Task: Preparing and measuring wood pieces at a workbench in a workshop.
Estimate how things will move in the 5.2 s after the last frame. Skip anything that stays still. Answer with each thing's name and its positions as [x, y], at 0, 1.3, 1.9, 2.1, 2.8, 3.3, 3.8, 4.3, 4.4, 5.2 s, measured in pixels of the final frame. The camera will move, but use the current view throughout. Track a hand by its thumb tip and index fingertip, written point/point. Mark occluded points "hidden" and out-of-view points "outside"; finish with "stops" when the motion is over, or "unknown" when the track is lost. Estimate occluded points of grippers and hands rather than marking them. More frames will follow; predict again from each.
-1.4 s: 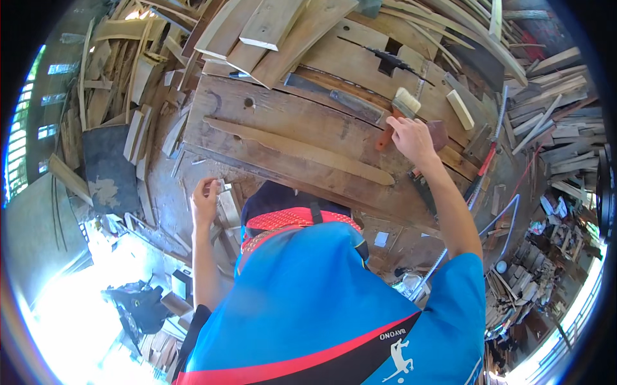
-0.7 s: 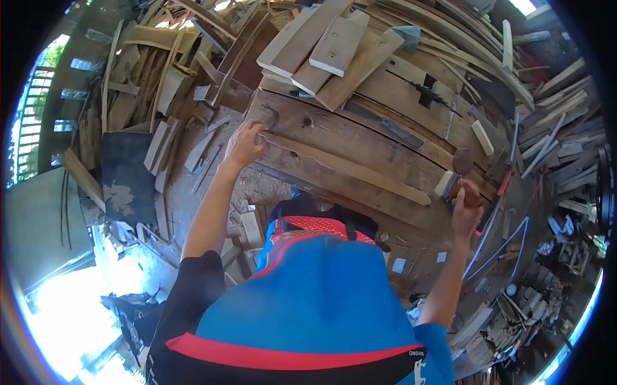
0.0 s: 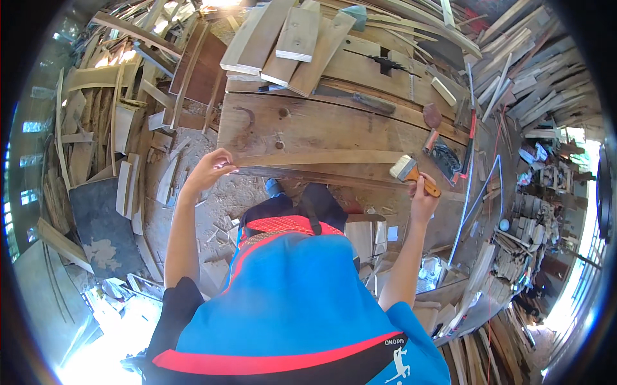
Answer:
paintbrush with orange wooden handle: [414, 174] [396, 162] [234, 133] [337, 136] [215, 161] [264, 171] [230, 180] [384, 152] [340, 130] [389, 153]
long thin sword-shaped wooden strip: [318, 158] [193, 109] [141, 168] [163, 200] [194, 220] [214, 243] [209, 220] [222, 210] [223, 203] [231, 221]
left hand: [236, 168]/[233, 166] [123, 203]/[133, 212] [139, 238]/[145, 237] [162, 241]/[172, 243] [189, 252]/[199, 253] [209, 266]/[218, 268] [204, 249]/[213, 252] [204, 217]/[209, 222] [202, 217]/[207, 222] [219, 234]/[224, 238]
right hand: [421, 176]/[419, 174] [407, 161]/[402, 159] [238, 127]/[235, 130] [351, 132]/[344, 132] [215, 156]/[218, 157] [270, 172]/[266, 165] [237, 184]/[230, 174] [388, 146]/[389, 148] [337, 132]/[339, 132] [404, 149]/[396, 149]

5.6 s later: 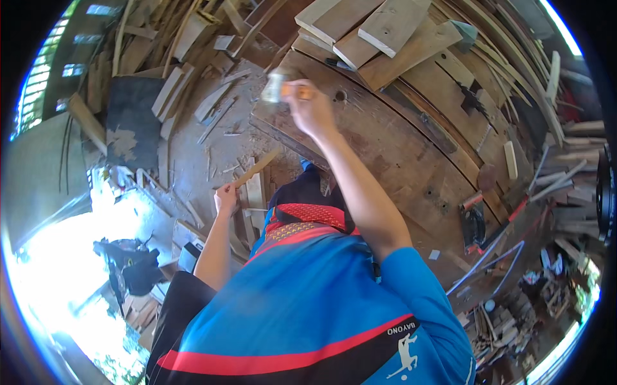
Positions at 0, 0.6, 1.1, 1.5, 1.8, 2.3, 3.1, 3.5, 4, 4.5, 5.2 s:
paintbrush with orange wooden handle: [285, 90] [448, 177] [384, 162] [446, 237] [420, 198] [286, 121] [246, 117] [393, 153] [462, 173] [461, 159] [270, 94]
long thin sword-shaped wooden strip: [256, 168] [273, 187] [269, 175] [263, 163] [260, 162] [238, 168] [231, 153] [167, 143] [172, 153] [182, 180] [143, 203]
left hand: [234, 182]/[237, 187] [250, 202]/[257, 208] [250, 191]/[255, 196] [247, 178]/[253, 183] [238, 169]/[242, 175] [224, 189]/[229, 194] [207, 172]/[215, 176] [117, 194]/[123, 195] [86, 248]/[87, 241] [91, 269]/[104, 273] [137, 234]/[144, 232]
right hand: [294, 92]/[292, 95] [460, 179]/[453, 176] [392, 169]/[391, 162] [450, 236]/[451, 237] [419, 192]/[424, 193] [290, 123]/[290, 115] [245, 113]/[252, 114] [408, 150]/[398, 149] [477, 177]/[468, 172] [466, 159]/[460, 160] [264, 86]/[273, 88]

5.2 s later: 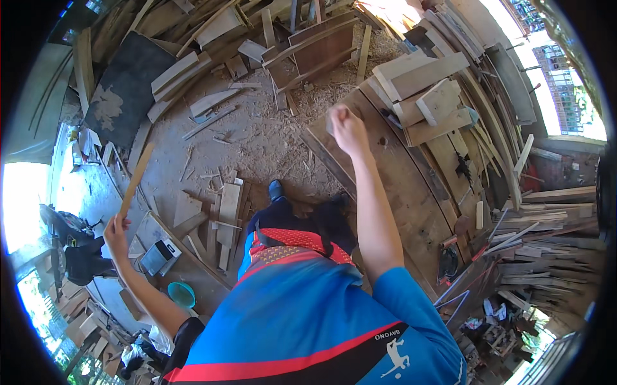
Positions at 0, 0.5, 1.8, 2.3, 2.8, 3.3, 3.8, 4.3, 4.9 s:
paintbrush with orange wooden handle: [334, 119] [326, 148] [464, 245] [458, 164] [454, 162] stops
long thin sword-shaped wooden strip: [136, 180] [201, 183] [380, 194] [398, 201] stops
left hand: [117, 214]/[124, 215] [153, 207]/[163, 212] [359, 150]/[348, 163] [353, 118]/[353, 115] [401, 25]/[387, 14] [391, 26]/[382, 21] [401, 20]/[392, 14] [390, 20]/[383, 12] [405, 22]/[398, 11]
right hand: [334, 110]/[335, 115] [316, 148]/[321, 144] [464, 256]/[464, 247] [458, 168]/[457, 164] [449, 164]/[453, 163] [451, 161]/[455, 158] [450, 162]/[454, 159] [449, 166]/[451, 161] [447, 167]/[451, 163]

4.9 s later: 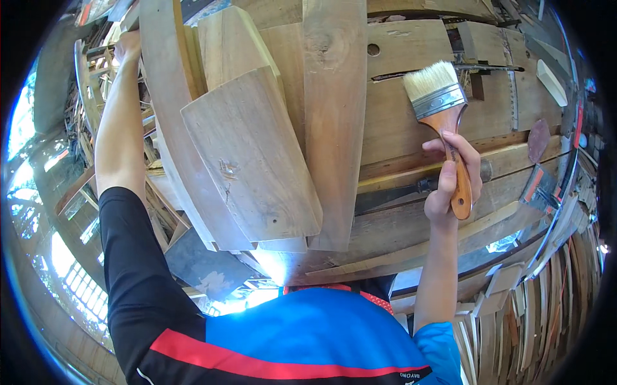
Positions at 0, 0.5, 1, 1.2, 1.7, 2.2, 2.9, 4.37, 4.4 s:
paintbrush with orange wooden handle: [444, 125] [446, 127] [446, 126] [446, 125] [445, 124] [468, 126] [423, 239] [430, 276] [440, 267]
long thin sword-shaped wooden strip: [416, 251] [416, 251] [416, 251] [416, 251] [416, 251] [416, 251] [396, 269] [293, 274] [279, 277]
left hand: [146, 27]/[132, 35] [155, 22]/[137, 37] [162, 18]/[138, 37] [164, 16]/[141, 35] [139, 110]/[113, 113] [289, 283]/[283, 279] [333, 290]/[326, 281] [280, 310]/[286, 308] [276, 314]/[284, 312]
right hand: [447, 161]/[448, 131] [450, 161]/[451, 131] [451, 162]/[450, 132] [452, 162]/[451, 132] [453, 152]/[448, 128] [500, 146]/[478, 125] [412, 250]/[417, 237] [410, 279]/[407, 270] [435, 271]/[433, 262]

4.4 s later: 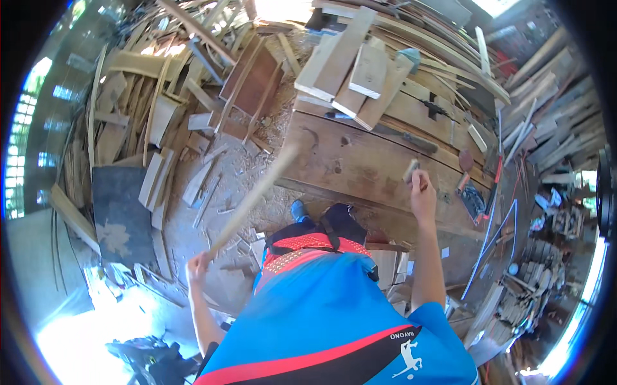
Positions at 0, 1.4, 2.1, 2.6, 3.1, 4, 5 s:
paintbrush with orange wooden handle: [415, 175] [456, 231] [458, 153] [465, 154] [390, 153] [409, 187] [449, 211]
long thin sword-shaped wooden strip: [251, 200] [376, 177] [376, 175] [392, 189] [371, 213] [349, 211] [366, 178]
left hand: [205, 252]/[209, 263] [288, 183]/[278, 192] [291, 202]/[283, 216] [326, 187]/[313, 196] [310, 198]/[296, 203] [292, 189]/[280, 191] [309, 169]/[298, 168]
right hand: [413, 174]/[409, 176] [459, 226]/[453, 228] [462, 150]/[457, 149] [473, 155]/[466, 155] [387, 146]/[385, 151] [407, 184]/[405, 187] [451, 213]/[449, 209]

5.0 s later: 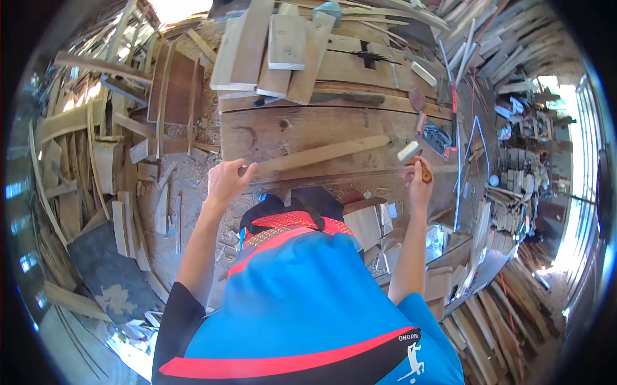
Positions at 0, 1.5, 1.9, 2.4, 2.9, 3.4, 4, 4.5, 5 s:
paintbrush with orange wooden handle: [415, 160] [388, 138] [381, 126] [360, 147] [300, 177] [308, 173] [280, 150] [391, 143] [420, 131]
long thin sword-shaped wooden strip: [318, 155] [337, 138] stops
left hand: [256, 167]/[246, 169] [199, 157]/[184, 164] [264, 146]/[299, 111] [256, 143]/[301, 103] [226, 145]/[279, 108] [195, 156]/[206, 140] [199, 177]/[189, 163] [213, 236]/[214, 239] [227, 203]/[227, 204]
right hand: [418, 161]/[414, 157] [392, 141]/[387, 143] [383, 118]/[379, 129] [334, 163]/[324, 151] [284, 188]/[270, 173] [293, 177]/[302, 175] [293, 137]/[285, 145] [402, 136]/[395, 142] [425, 132]/[422, 135]

